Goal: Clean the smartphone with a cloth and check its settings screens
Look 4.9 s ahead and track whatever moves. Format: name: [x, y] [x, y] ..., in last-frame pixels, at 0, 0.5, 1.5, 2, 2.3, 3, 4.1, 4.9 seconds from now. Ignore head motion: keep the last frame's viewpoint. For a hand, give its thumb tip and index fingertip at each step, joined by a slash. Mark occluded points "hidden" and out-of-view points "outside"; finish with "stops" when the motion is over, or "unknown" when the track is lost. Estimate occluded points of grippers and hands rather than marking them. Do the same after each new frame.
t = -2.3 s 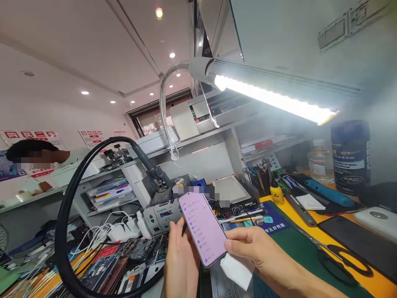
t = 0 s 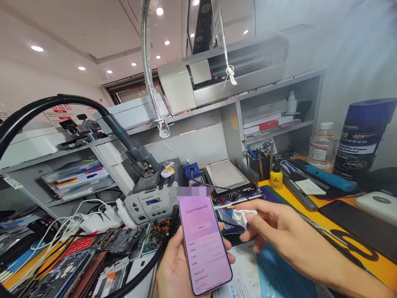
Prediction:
white smartphone: [204, 243] [207, 247] [205, 246] [204, 245] [204, 244] [204, 244] [206, 250] [206, 251]
white cleaning cloth: [243, 218] [240, 222] [253, 225] [240, 225] [240, 225] [240, 230] [240, 236] [240, 238]
left hand: [187, 224]/[219, 222] [192, 235]/[224, 230] [191, 236]/[221, 229] [189, 237]/[215, 226] [188, 235]/[210, 227] [185, 232]/[212, 226] [206, 256]/[219, 232] [201, 253]/[217, 232]
right hand: [243, 212]/[230, 206] [242, 217]/[226, 216] [239, 228]/[248, 231] [242, 225]/[232, 221] [241, 221]/[234, 219] [238, 225]/[229, 222] [237, 230]/[228, 232] [238, 232]/[227, 238]

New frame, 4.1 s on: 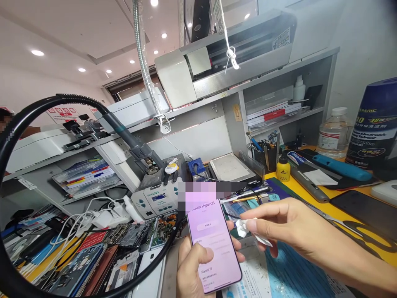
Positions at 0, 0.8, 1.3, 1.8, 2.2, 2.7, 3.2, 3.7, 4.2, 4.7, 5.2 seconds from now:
white cleaning cloth: [247, 230] [248, 232] [248, 232] [248, 227] [247, 226] [247, 228] [249, 224] [249, 226] [250, 225] [246, 225] [224, 183]
left hand: [213, 250]/[225, 226] [208, 247]/[224, 226] [210, 249]/[223, 227] [200, 232]/[226, 224] [197, 234]/[223, 223] [194, 228]/[224, 223] [209, 239]/[226, 223] [202, 224]/[226, 222] [204, 225]/[226, 223] [186, 218]/[224, 220] [191, 222]/[229, 226]
right hand: [244, 224]/[235, 226] [245, 226]/[234, 232] [245, 225]/[232, 230] [245, 219]/[234, 220] [245, 218]/[235, 220] [244, 217]/[234, 221] [248, 215]/[236, 216] [247, 217]/[235, 218] [247, 215]/[236, 217] [246, 216]/[238, 218] [211, 208]/[217, 193]

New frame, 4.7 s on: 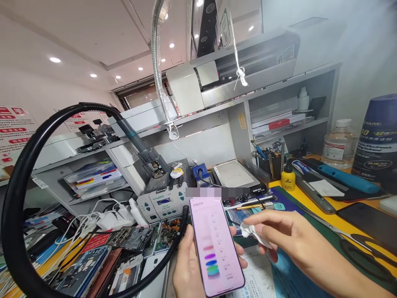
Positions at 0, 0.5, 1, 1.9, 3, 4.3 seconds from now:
white smartphone: [216, 246] [224, 247] [224, 247] [225, 251] [216, 246] [224, 241]
white cleaning cloth: [252, 233] [230, 190] hidden hidden hidden hidden
left hand: [193, 223]/[230, 227] [197, 227]/[234, 233] [201, 233]/[217, 225] [197, 230]/[225, 229] [187, 227]/[220, 225] [204, 225]/[223, 213]
right hand: [252, 224]/[243, 225] [219, 214]/[223, 199] [206, 202]/[211, 213] [214, 201]/[215, 213] [223, 244]/[223, 230] [231, 235]/[223, 231]

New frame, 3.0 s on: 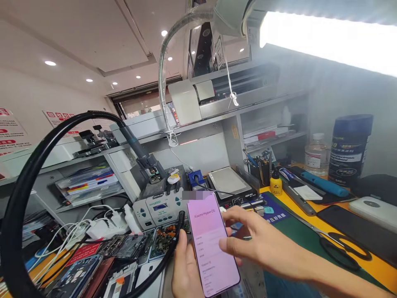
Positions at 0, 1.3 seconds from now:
white smartphone: [213, 244] [220, 239]
left hand: [186, 228]/[216, 225] [202, 225]/[219, 214]
right hand: [219, 239]/[219, 228] [226, 233]/[218, 230]

